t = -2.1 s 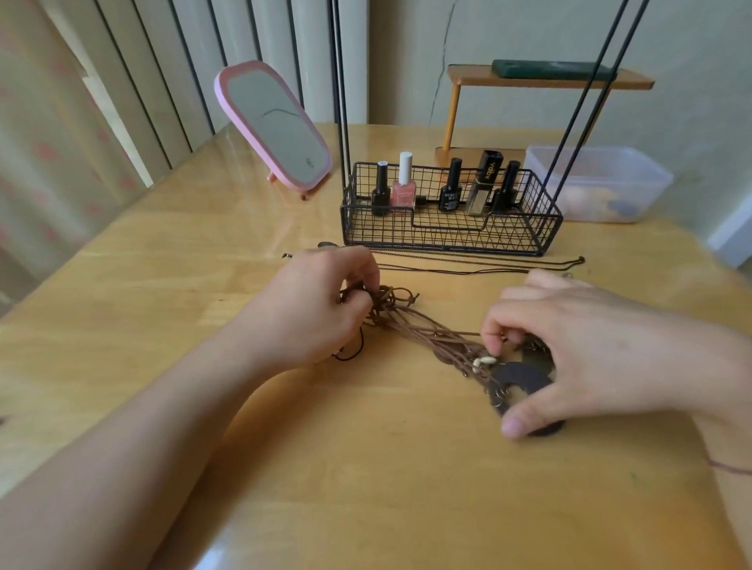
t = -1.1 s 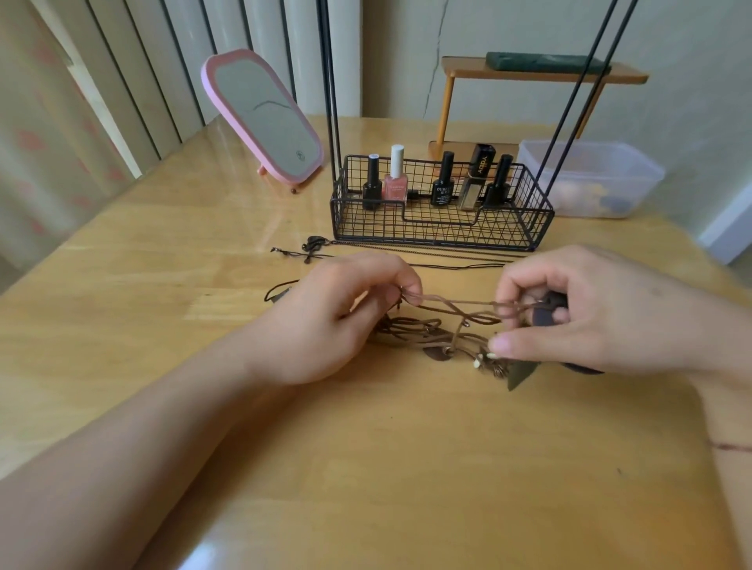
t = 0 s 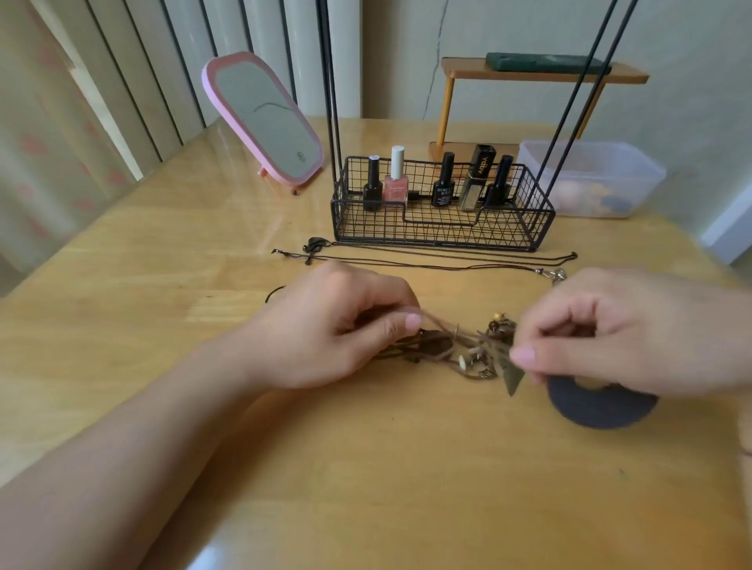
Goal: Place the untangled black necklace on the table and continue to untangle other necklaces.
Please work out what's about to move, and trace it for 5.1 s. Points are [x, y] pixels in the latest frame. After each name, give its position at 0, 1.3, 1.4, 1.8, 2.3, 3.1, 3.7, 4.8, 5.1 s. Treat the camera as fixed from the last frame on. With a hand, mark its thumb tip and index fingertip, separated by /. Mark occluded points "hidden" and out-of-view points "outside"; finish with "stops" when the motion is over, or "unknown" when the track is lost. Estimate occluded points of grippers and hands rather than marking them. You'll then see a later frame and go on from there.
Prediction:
tangled bunch of brown cord necklaces with pendants: [444, 346] [442, 343] [439, 345] [449, 348] [435, 334] [426, 327] [421, 327] [410, 317] [403, 311]
left hand: [418, 315]/[410, 327] [424, 356]/[430, 342] [420, 351]/[430, 343] [439, 353]/[434, 352] [419, 302]/[418, 309] [420, 280]/[419, 281] [426, 329]/[432, 326] [416, 320]/[428, 275] [391, 290]/[417, 263]
right hand: [489, 349]/[532, 379] [591, 253]/[551, 249] [573, 243]/[549, 250] [587, 251]/[538, 251] [526, 398]/[534, 391] [428, 307]/[432, 302] [480, 251]/[473, 262] [458, 258]/[469, 304] [425, 339]/[437, 354]

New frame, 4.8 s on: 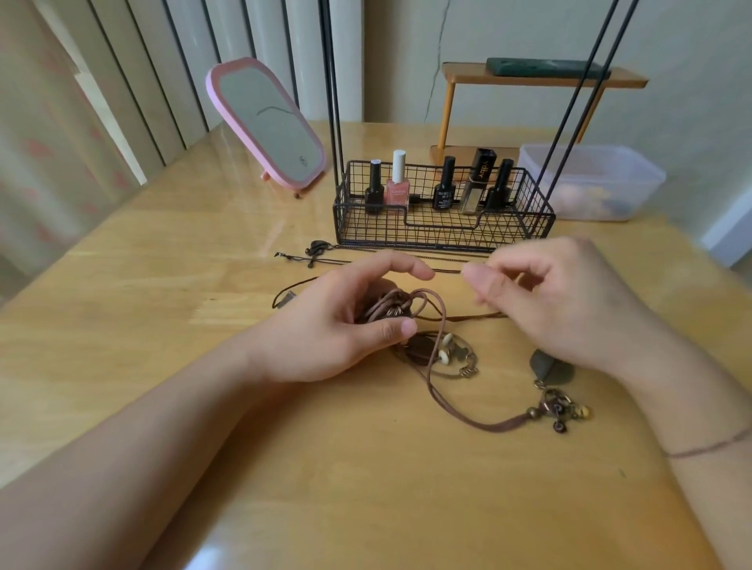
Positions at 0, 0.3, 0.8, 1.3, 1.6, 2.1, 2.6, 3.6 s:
tangled bunch of brown cord necklaces with pendants: [411, 320] [405, 314] [358, 301] [364, 312] [357, 297] [357, 288] [372, 317] [412, 319]
left hand: [417, 323]/[429, 278] [393, 293]/[419, 267] [342, 273]/[383, 267] [398, 295]/[397, 299] [378, 260]/[376, 255] [407, 282]/[366, 262] [414, 270]/[373, 290] [482, 354]/[459, 309]
right hand: [459, 262]/[470, 307] [426, 341]/[438, 356] [510, 268]/[519, 300] [534, 259]/[522, 263] [512, 244]/[507, 248] [504, 243]/[505, 248] [425, 323]/[420, 290] [472, 248]/[505, 295]

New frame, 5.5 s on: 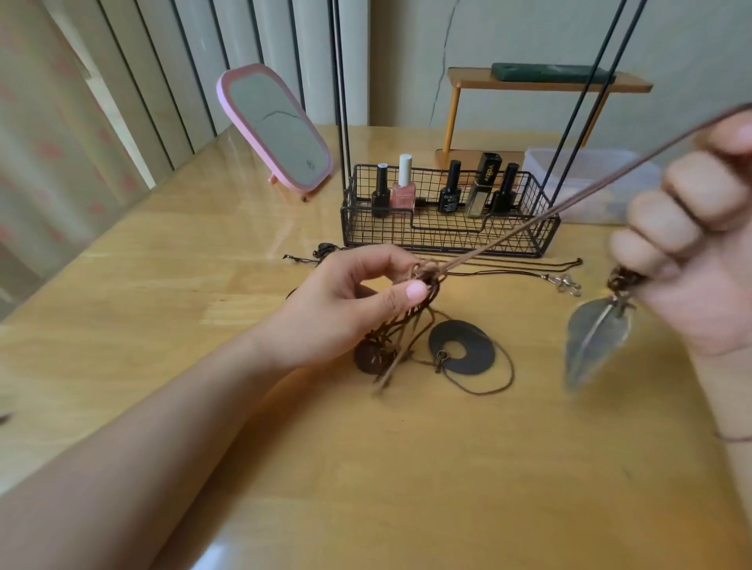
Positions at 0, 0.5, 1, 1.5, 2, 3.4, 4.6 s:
tangled bunch of brown cord necklaces with pendants: [414, 311] [408, 315] [412, 318] [406, 317] [408, 318] [408, 325] [409, 334]
left hand: [432, 287]/[429, 292] [416, 277]/[422, 287] [411, 280]/[430, 292] [416, 278]/[435, 273] [417, 277]/[428, 271] [424, 281]/[420, 288] [416, 289]/[416, 298]
right hand: [736, 60]/[703, 98] [517, 398]/[545, 438] [429, 315]/[431, 309] [456, 269]/[458, 311] [441, 292]/[438, 313] [424, 302]/[419, 282] [497, 231]/[474, 250]

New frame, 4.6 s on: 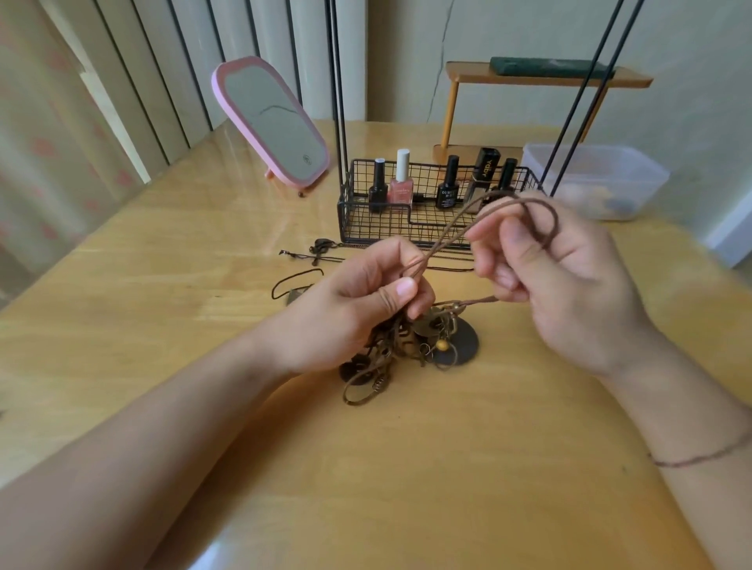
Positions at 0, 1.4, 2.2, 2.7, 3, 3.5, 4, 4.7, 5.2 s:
tangled bunch of brown cord necklaces with pendants: [405, 329] [407, 343] [394, 322] [393, 306] [406, 309] [403, 308] [413, 332] [399, 298] [416, 320]
left hand: [413, 284]/[413, 294] [442, 334]/[447, 282] [428, 325]/[422, 279] [394, 313]/[419, 247] [398, 318]/[433, 233] [399, 319]/[434, 252] [426, 312]/[424, 311] [400, 273]/[396, 261] [419, 298]/[421, 286]
right hand: [495, 225]/[471, 244] [441, 296]/[435, 298] [594, 158]/[560, 193] [542, 237]/[533, 276] [453, 279]/[450, 274] [451, 278]/[442, 310] [461, 296]/[453, 305] [420, 340]/[422, 346] [430, 305]/[420, 286]

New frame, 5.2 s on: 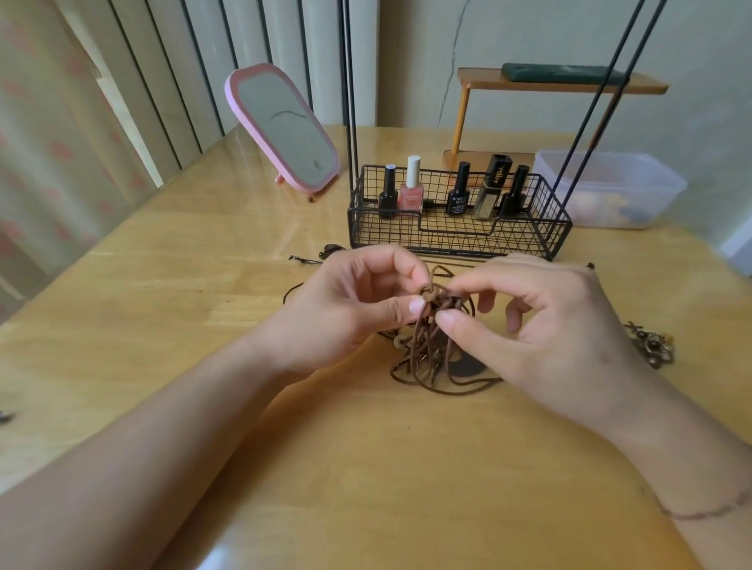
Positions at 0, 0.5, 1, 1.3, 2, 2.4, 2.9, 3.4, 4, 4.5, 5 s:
tangled bunch of brown cord necklaces with pendants: [428, 329] [424, 343] [407, 309] [390, 289] [433, 297] [424, 322] [426, 314] [410, 310] [413, 311] [417, 308] [410, 298]
left hand: [431, 307]/[433, 295] [438, 308]/[430, 306] [398, 254]/[396, 247] [374, 256]/[373, 249] [408, 287]/[401, 285] [366, 322]/[424, 279] [448, 317]/[451, 316] [418, 287]/[417, 279] [428, 294]/[427, 276] [425, 292]/[428, 270] [417, 278]/[417, 265]
right hand: [442, 315]/[433, 294] [434, 316]/[431, 296] [435, 375]/[429, 327] [563, 218]/[555, 203] [717, 121]/[671, 122] [665, 165]/[638, 164] [707, 158]/[629, 132] [525, 226]/[499, 266] [443, 301]/[438, 281] [463, 275]/[453, 285] [450, 289]/[453, 289]

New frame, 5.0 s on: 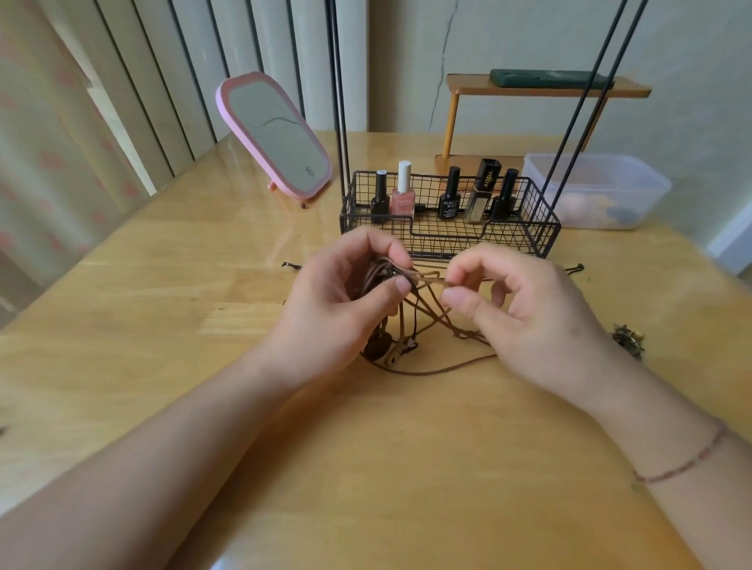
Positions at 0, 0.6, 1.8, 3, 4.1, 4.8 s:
tangled bunch of brown cord necklaces with pendants: [402, 303] [396, 295] [375, 313] [428, 300] [404, 298] [406, 308]
left hand: [408, 283]/[407, 271] [402, 283]/[407, 262] [377, 309]/[391, 283] [374, 294]/[388, 301] [361, 255]/[363, 281] [363, 258]/[378, 280]
right hand: [441, 293]/[444, 293] [602, 192]/[618, 145] [475, 346]/[484, 346] [610, 205]/[630, 220] [435, 367]/[435, 347] [461, 314]/[452, 316]

